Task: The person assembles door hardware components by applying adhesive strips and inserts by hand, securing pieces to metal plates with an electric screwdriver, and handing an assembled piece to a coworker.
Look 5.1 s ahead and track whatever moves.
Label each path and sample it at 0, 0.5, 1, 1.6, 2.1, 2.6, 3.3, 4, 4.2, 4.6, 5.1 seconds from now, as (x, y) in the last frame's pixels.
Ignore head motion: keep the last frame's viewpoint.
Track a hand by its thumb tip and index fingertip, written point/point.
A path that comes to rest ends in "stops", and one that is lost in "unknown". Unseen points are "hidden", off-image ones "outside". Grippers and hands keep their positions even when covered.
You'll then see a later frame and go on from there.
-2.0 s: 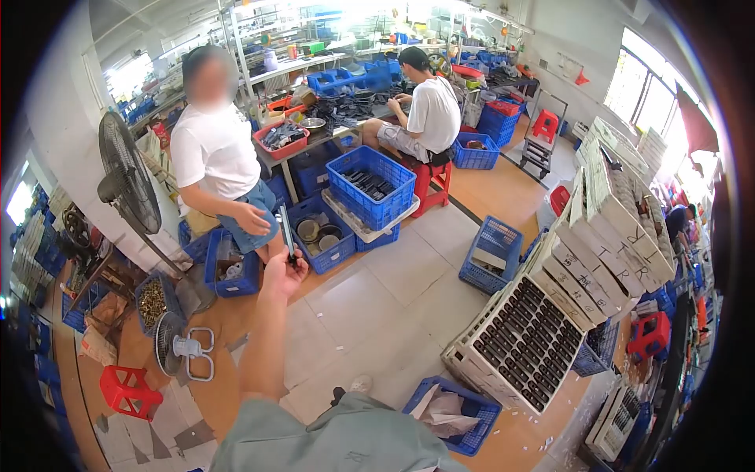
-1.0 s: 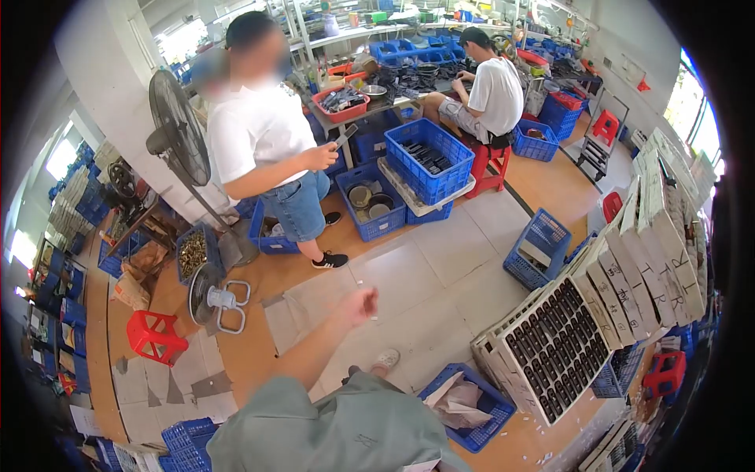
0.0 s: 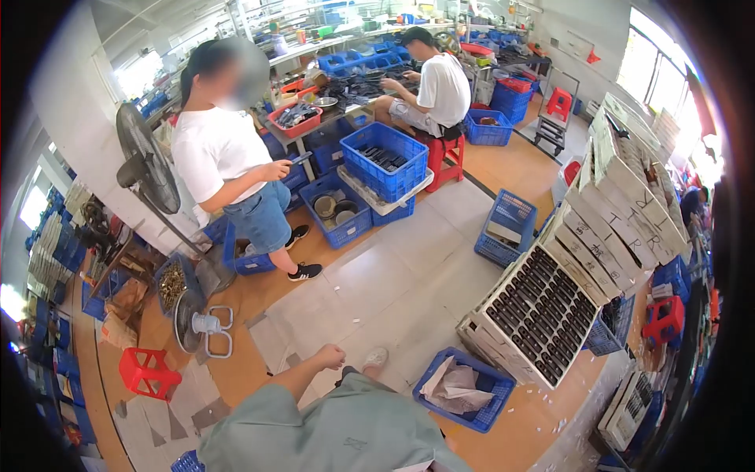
left hand: (344, 354)/(345, 357) (327, 368)/(328, 373) (329, 368)/(329, 373) (332, 370)/(330, 374) (334, 369)/(333, 374) (336, 368)/(334, 372) (346, 370)/(343, 374) (348, 374)/(344, 379) (354, 373)/(351, 377) (355, 375)/(351, 378) (349, 363)/(349, 361)
right hand: (432, 435)/(437, 431) (440, 423)/(446, 419) (435, 426)/(441, 423) (428, 437)/(434, 433) (436, 436)/(442, 432) (434, 439)/(437, 438) (436, 443)/(432, 443) (428, 456)/(425, 455) (435, 458)/(432, 457) (434, 459)/(431, 459) outside

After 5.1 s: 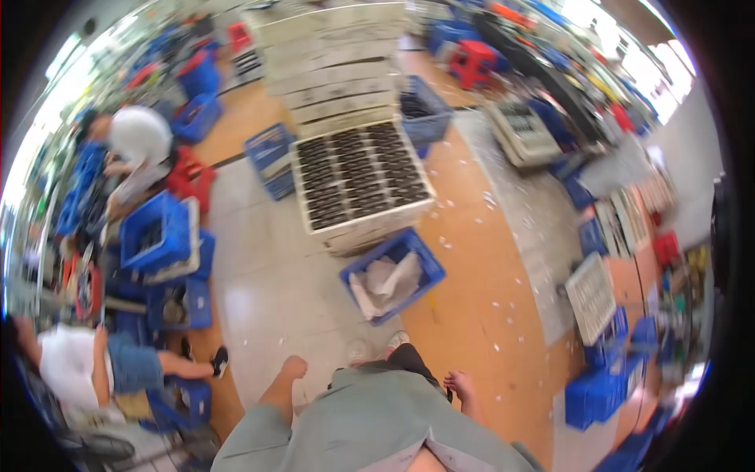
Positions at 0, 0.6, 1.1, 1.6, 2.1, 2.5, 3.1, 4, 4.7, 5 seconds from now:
left hand: (308, 372)/(306, 372) (391, 327)/(387, 330) (404, 344)/(403, 346) (456, 234)/(456, 240) (463, 205)/(462, 210) (466, 136)/(466, 140) outside (493, 13)/(494, 15) (508, 22)/(507, 23) (505, 23)/(503, 23)
right hand: (452, 372)/(449, 374) (501, 378)/(498, 378) (536, 303)/(534, 304) (524, 250)/(523, 253) (543, 191)/(542, 192) (527, 134)/(527, 137) (509, 120)/(509, 120) (503, 72)/(501, 72) (512, 41)/(515, 42) (513, 42)/(517, 42)

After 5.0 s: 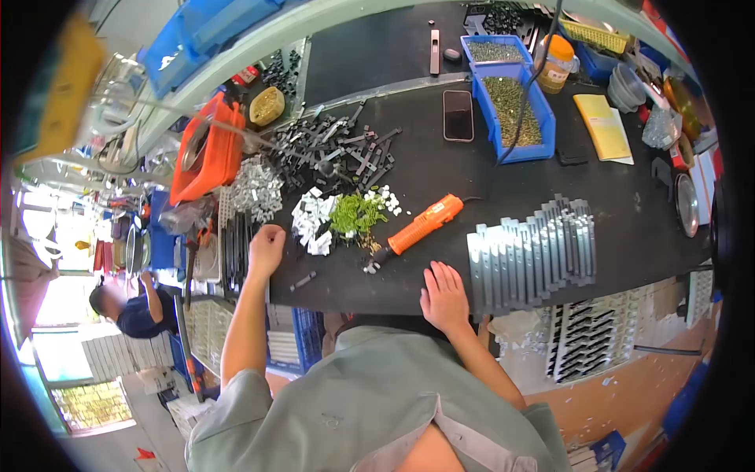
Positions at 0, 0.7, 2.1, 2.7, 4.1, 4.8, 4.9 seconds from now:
small silver metal bracket: hidden hidden (356, 305) (356, 305) (369, 304) stops
left hand: (282, 233)/(279, 232) (281, 206)/(278, 201) (323, 256)/(319, 252) (337, 299)/(337, 293) (338, 265)/(338, 260) (349, 283)/(349, 280) (359, 299)/(359, 295)
right hand: (425, 294)/(428, 273) (422, 295)/(422, 278) (355, 308)/(354, 300) (364, 308)/(358, 301) (368, 308)/(369, 299) stops

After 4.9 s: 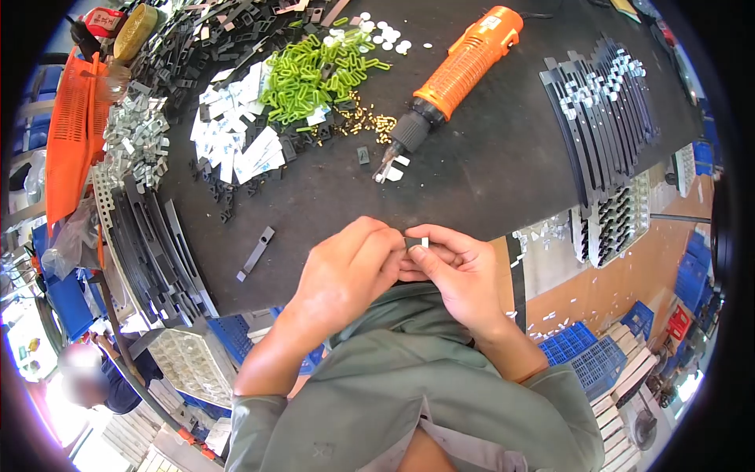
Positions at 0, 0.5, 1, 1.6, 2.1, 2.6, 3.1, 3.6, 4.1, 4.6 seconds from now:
small silver metal bracket: (418, 244) (413, 242) (402, 262) (394, 279) (396, 267) (432, 186) (437, 190) (387, 234) (388, 222) (380, 230)
small black plastic insert: (414, 244) (413, 242) (404, 262) (392, 279) (395, 268) (433, 189) (437, 194) (413, 212) (387, 230) (385, 230)
tiny brass pin: hidden hidden hidden hidden hidden hidden hidden (376, 242) (330, 238) hidden
left hand: (388, 248)/(390, 240) (385, 258)/(393, 243) (368, 276)/(371, 264) (375, 278)/(379, 269) (367, 268)/(375, 252) (372, 148)/(373, 134) (356, 162)/(353, 152) (365, 250)/(364, 240) (327, 250)/(319, 239) (340, 244)/(331, 242)
right hand: (420, 249)/(407, 230) (420, 249)/(408, 230) (406, 271)/(397, 250) (394, 288)/(388, 263) (399, 275)/(392, 255) (444, 201)/(440, 182) (437, 207)/(436, 178) (393, 249)/(381, 224) (393, 242)/(388, 225) (400, 231)/(384, 218)

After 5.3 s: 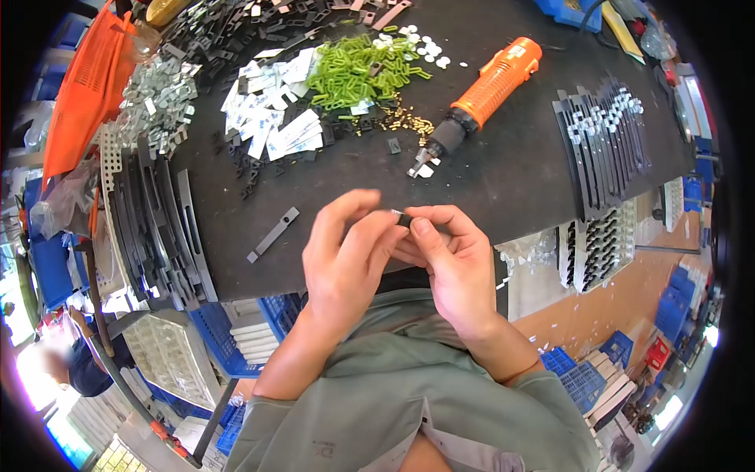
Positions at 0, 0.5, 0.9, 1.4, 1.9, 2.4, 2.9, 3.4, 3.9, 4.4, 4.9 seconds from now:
small silver metal bracket: (405, 219) (399, 228) (393, 216) (392, 221) (391, 236) (399, 230) (413, 208) (496, 184) (500, 179) (494, 179) (488, 181)
short flat metal strip with a hole: (272, 235) (275, 226) (374, 229) (375, 232) (371, 238) (335, 253) (343, 223) (439, 177) (447, 170) (438, 173) (429, 176)
small black plastic insert: (405, 219) (401, 226) (394, 216) (390, 221) (390, 236) (401, 229) (415, 207) (500, 183) (503, 180) (499, 180) (492, 181)
left hand: (389, 229)/(387, 222) (295, 230)/(287, 213) (374, 245)/(370, 222) (373, 247)/(376, 221) (371, 248)/(370, 229) outside (216, 93)/(219, 81) (291, 210)/(289, 213) (327, 101)/(327, 88) (268, 121)/(268, 109) (304, 232)/(299, 213)
right hand: (424, 224)/(409, 211) (398, 229)/(391, 217) (397, 221)/(388, 207) (394, 225)/(385, 212) (394, 241)/(382, 227) (396, 231)/(393, 219) (409, 209)/(406, 199) (492, 186)/(492, 174) (498, 180)/(496, 169) (493, 180)/(492, 167) (486, 183)/(486, 169)

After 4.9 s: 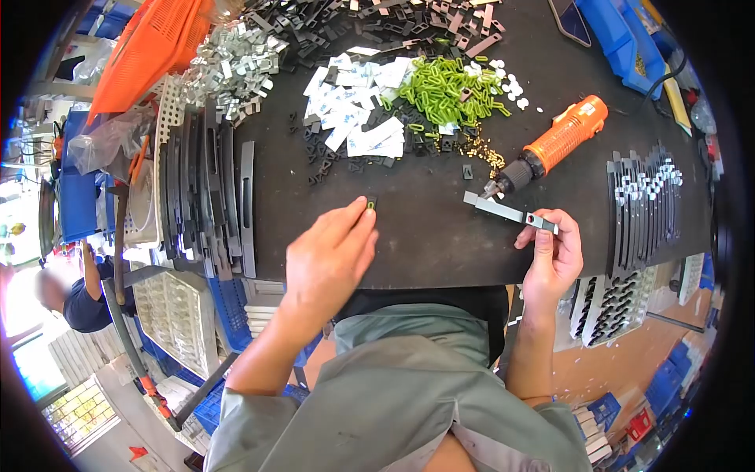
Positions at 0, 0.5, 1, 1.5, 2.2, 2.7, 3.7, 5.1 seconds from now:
small silver metal bracket: (544, 224) (518, 242) (499, 254) (562, 249) (581, 237) (574, 238) (554, 267) (602, 227)
short flat metal strip with a hole: (499, 209) (465, 234) (445, 257) (521, 241) (548, 218) (529, 231) (499, 252) (571, 198)
small black plastic insert: (547, 225) (520, 242) (500, 253) (564, 248) (582, 236) (577, 238) (556, 267) (603, 228)
black plastic end cap: (370, 205) (385, 231) (399, 256) (469, 232) (500, 205) (490, 225) (455, 245) (540, 171)
orange electric screwdriver: (557, 140) (557, 140) (557, 140) (557, 140) (646, 110) (633, 104) stops
long slotted metal plate: (247, 209) (247, 209) (247, 209) (247, 209) (247, 209) (247, 209) (243, 185) (437, 244)
left hand: (368, 233)/(370, 213) (399, 249)/(407, 224) (408, 269)/(412, 245) (558, 182)/(547, 139) (635, 125)/(636, 101) (454, 248)/(442, 206) (257, 200)/(244, 203) (519, 97)/(518, 94)
right hand: (542, 226)/(545, 213) (516, 244)/(516, 231) (493, 253)/(492, 242) (557, 252)/(558, 240) (576, 240)/(580, 227) (571, 236)/(570, 230) (551, 267)/(555, 255) (601, 225)/(602, 216)

